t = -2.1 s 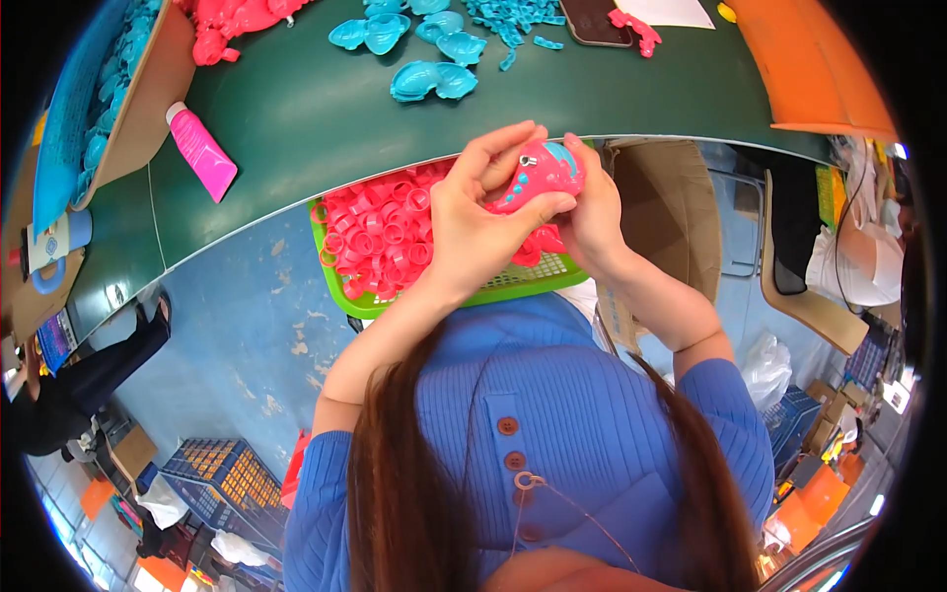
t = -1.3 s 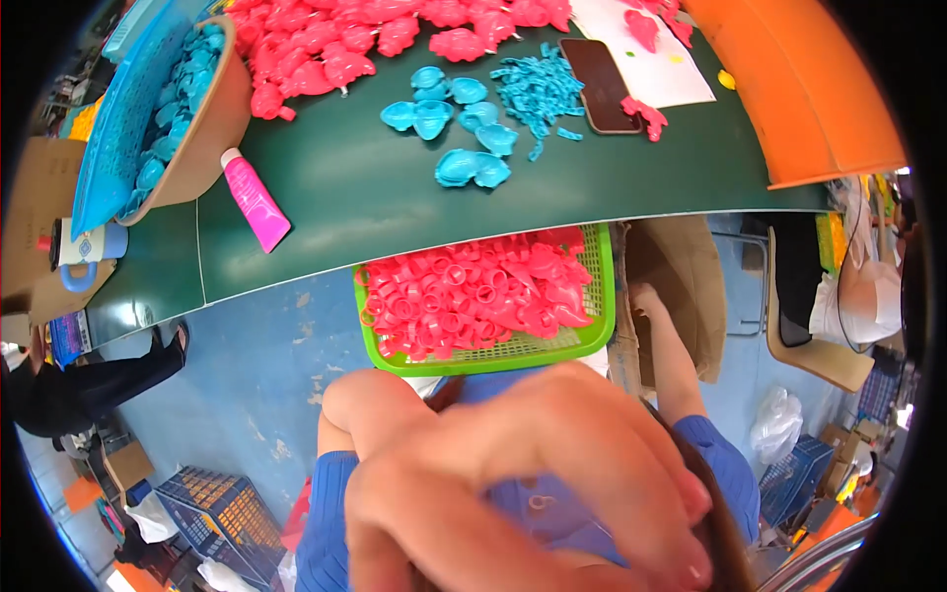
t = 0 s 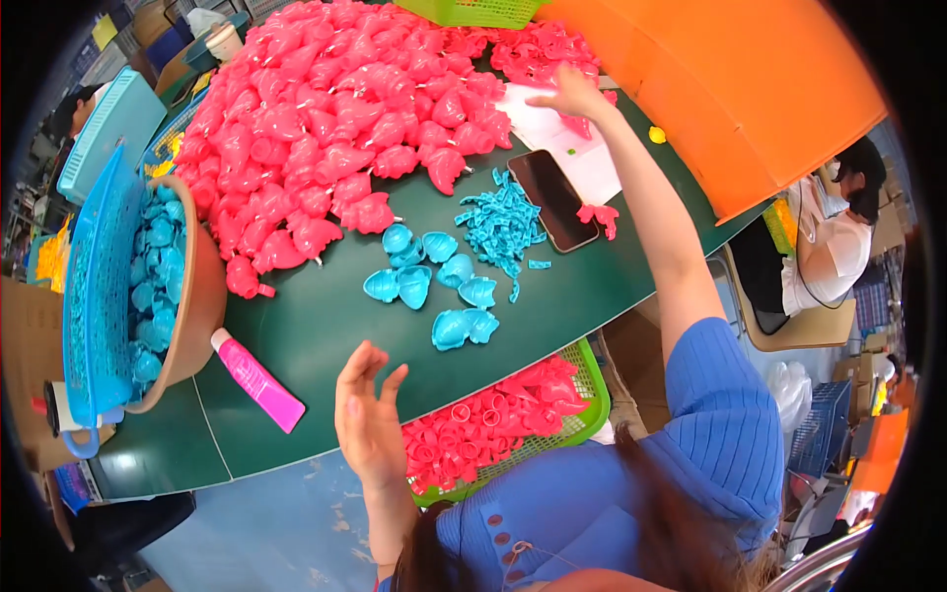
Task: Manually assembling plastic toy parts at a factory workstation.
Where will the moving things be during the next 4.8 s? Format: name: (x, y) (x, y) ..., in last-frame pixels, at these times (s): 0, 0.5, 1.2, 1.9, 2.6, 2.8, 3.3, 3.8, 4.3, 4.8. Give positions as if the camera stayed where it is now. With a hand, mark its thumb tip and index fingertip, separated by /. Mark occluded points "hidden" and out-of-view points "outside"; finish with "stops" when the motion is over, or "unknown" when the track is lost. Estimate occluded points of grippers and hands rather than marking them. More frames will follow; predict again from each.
pink toy half shell with metal pin: hidden hidden hidden (509, 323) (478, 366) (465, 371) (454, 368) (457, 368) (459, 368) (443, 367)
pink plastic toy piece: (576, 124) (542, 120) (523, 105) (523, 105) hidden hidden hidden hidden hidden hidden
left hand: (354, 402)/(363, 347) (469, 330)/(476, 292) (455, 326)/(462, 297) (486, 334)/(490, 300) (481, 384)/(474, 347) (483, 384)/(443, 346) (465, 384)/(436, 348) (449, 376)/(455, 351) (442, 379)/(456, 351) (418, 378)/(440, 352)
right hand: (529, 98)/(552, 74) (532, 142)/(545, 113) (546, 86)/(540, 73) (538, 337)/(529, 336) (480, 347)/(464, 335) (479, 351)/(462, 336) (487, 341)/(481, 333) (498, 343)/(493, 342) (500, 347)/(497, 346) (503, 326)/(493, 316)

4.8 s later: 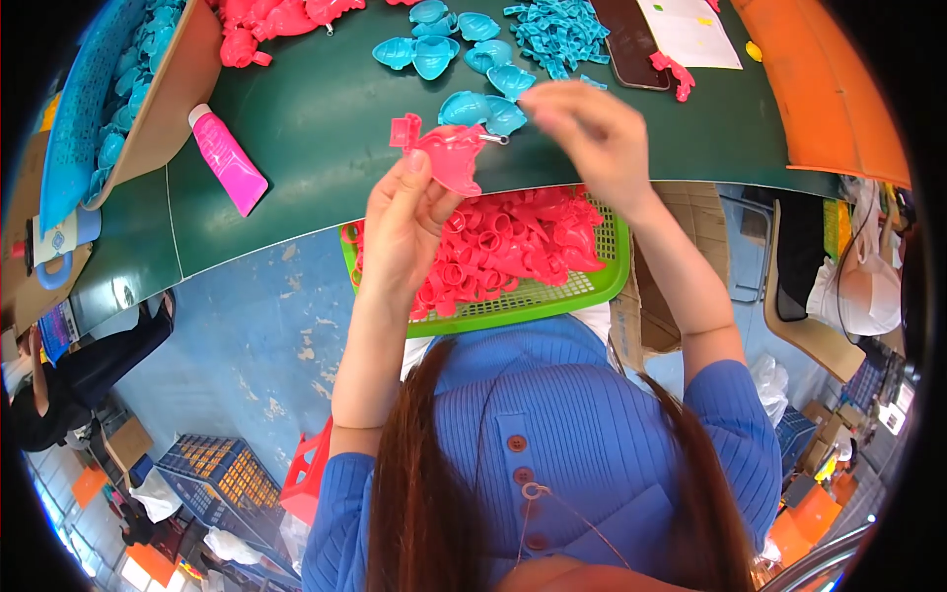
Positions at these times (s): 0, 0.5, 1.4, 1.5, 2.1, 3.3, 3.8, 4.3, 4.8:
pink toy half shell with metal pin: (445, 152) (394, 160) (477, 134) (475, 136) (509, 158) (483, 150) (372, 147) (391, 152) (410, 145)
small blue spike strip: (593, 81) (593, 81) (587, 90) (583, 107) (528, 124) (508, 132) (401, 137) (427, 149) (443, 146)
left hand: (410, 154)/(448, 136) (377, 168)/(394, 137) (483, 154)/(460, 114) (483, 155)/(460, 117) (543, 182)/(481, 128) (508, 171)/(451, 125) (361, 162)/(349, 132) (380, 165)/(372, 131) (395, 156)/(386, 123)
right hand: (538, 124)/(529, 108) (558, 215)/(551, 202) (598, 113)/(597, 104) (596, 133)/(593, 121) (556, 145)/(552, 120) (547, 177)/(519, 140) (547, 227)/(538, 218) (468, 240)/(471, 230) (526, 182)/(538, 180)

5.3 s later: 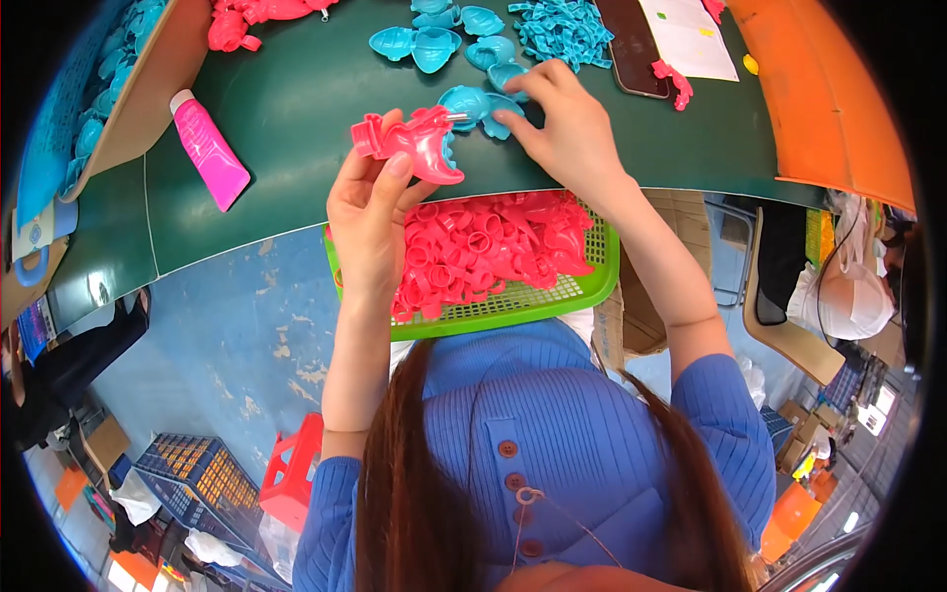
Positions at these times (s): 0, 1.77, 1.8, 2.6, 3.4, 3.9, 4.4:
pink toy half shell with metal pin: (413, 142) (459, 156) (459, 156) (467, 156) (472, 152) (427, 138) (422, 167)
small blue spike strip: (448, 149) (491, 175) (491, 175) (497, 178) (492, 170) (440, 166) (412, 192)
blue curved belly shell: (463, 105) (462, 121) (462, 121) (470, 123) (479, 120) (468, 131) (476, 167)
left hand: (399, 155)/(390, 119) (436, 153)/(445, 142) (437, 153)/(445, 142) (449, 154)/(451, 141) (450, 144)/(450, 116) (502, 196)/(419, 101) (491, 190)/(415, 128)
right hand: (510, 115)/(522, 102) (490, 120)/(491, 113) (490, 119)/(492, 113) (496, 122)/(503, 116) (493, 121)/(494, 115) (462, 101)/(476, 103) (526, 179)/(523, 187)

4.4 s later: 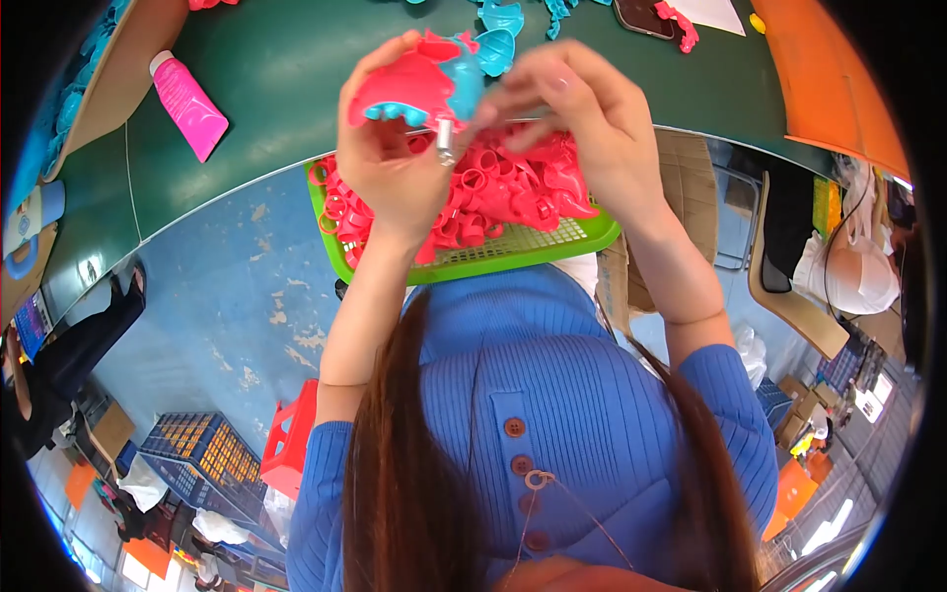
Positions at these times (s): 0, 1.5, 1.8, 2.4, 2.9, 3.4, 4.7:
pink toy half shell with metal pin: (405, 86) (495, 98) (482, 90) (476, 94) (474, 87) (502, 103) (504, 80)
small blue spike strip: (394, 112) (469, 103) (491, 107) (488, 106) (474, 87) hidden hidden
blue curved belly shell: (465, 84) (529, 122) (530, 123) (532, 125) (533, 127) (535, 124) (497, 103)
pink toy half shell: hidden (605, 44) (531, 104) (527, 108) (517, 99) (503, 128) (499, 140)
left hand: (483, 111)/(396, 44) (523, 150)/(475, 54) (528, 153)/(495, 58) (528, 155)/(509, 77) (520, 148)/(488, 69) (528, 166)/(504, 71) (495, 157)/(453, 73)
right hand: (522, 94)/(518, 107) (602, 79)/(615, 24) (551, 151)/(529, 66) (543, 147)/(520, 73) (530, 143)/(521, 48) (534, 154)/(529, 73) (546, 143)/(539, 82)

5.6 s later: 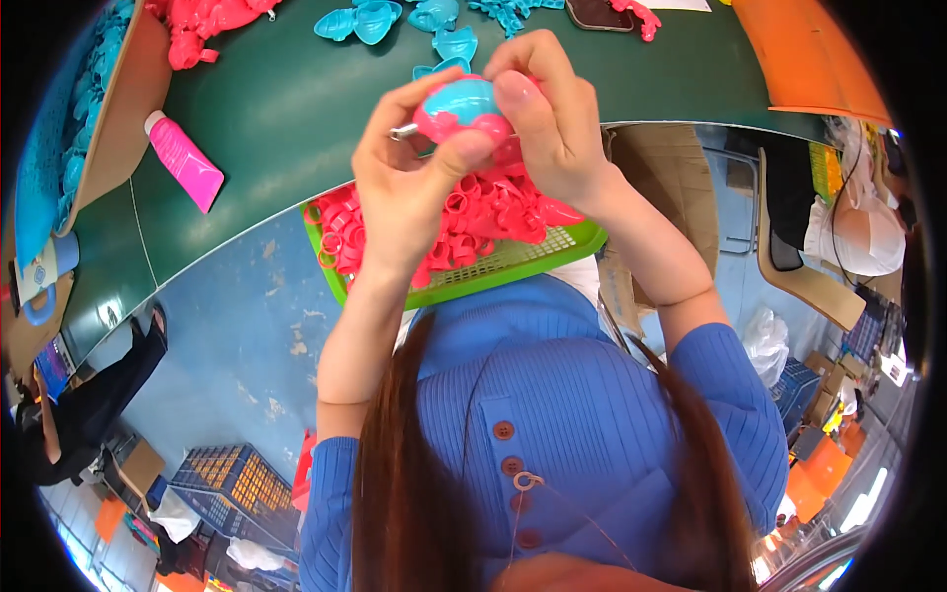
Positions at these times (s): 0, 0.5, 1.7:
pink toy half shell with metal pin: (451, 92) (355, 123) (433, 135)
blue curved belly shell: (462, 101) (350, 141) (422, 155)
pink toy half shell: (473, 129) (373, 163) (448, 182)
pink plastic ring: (431, 123) (395, 121) (466, 147)
left hand: (484, 142)/(448, 81) (352, 161)/(349, 121) (442, 195)/(421, 124)
right hand: (502, 99)/(504, 99) (474, 228)/(470, 214) (498, 172)/(478, 122)

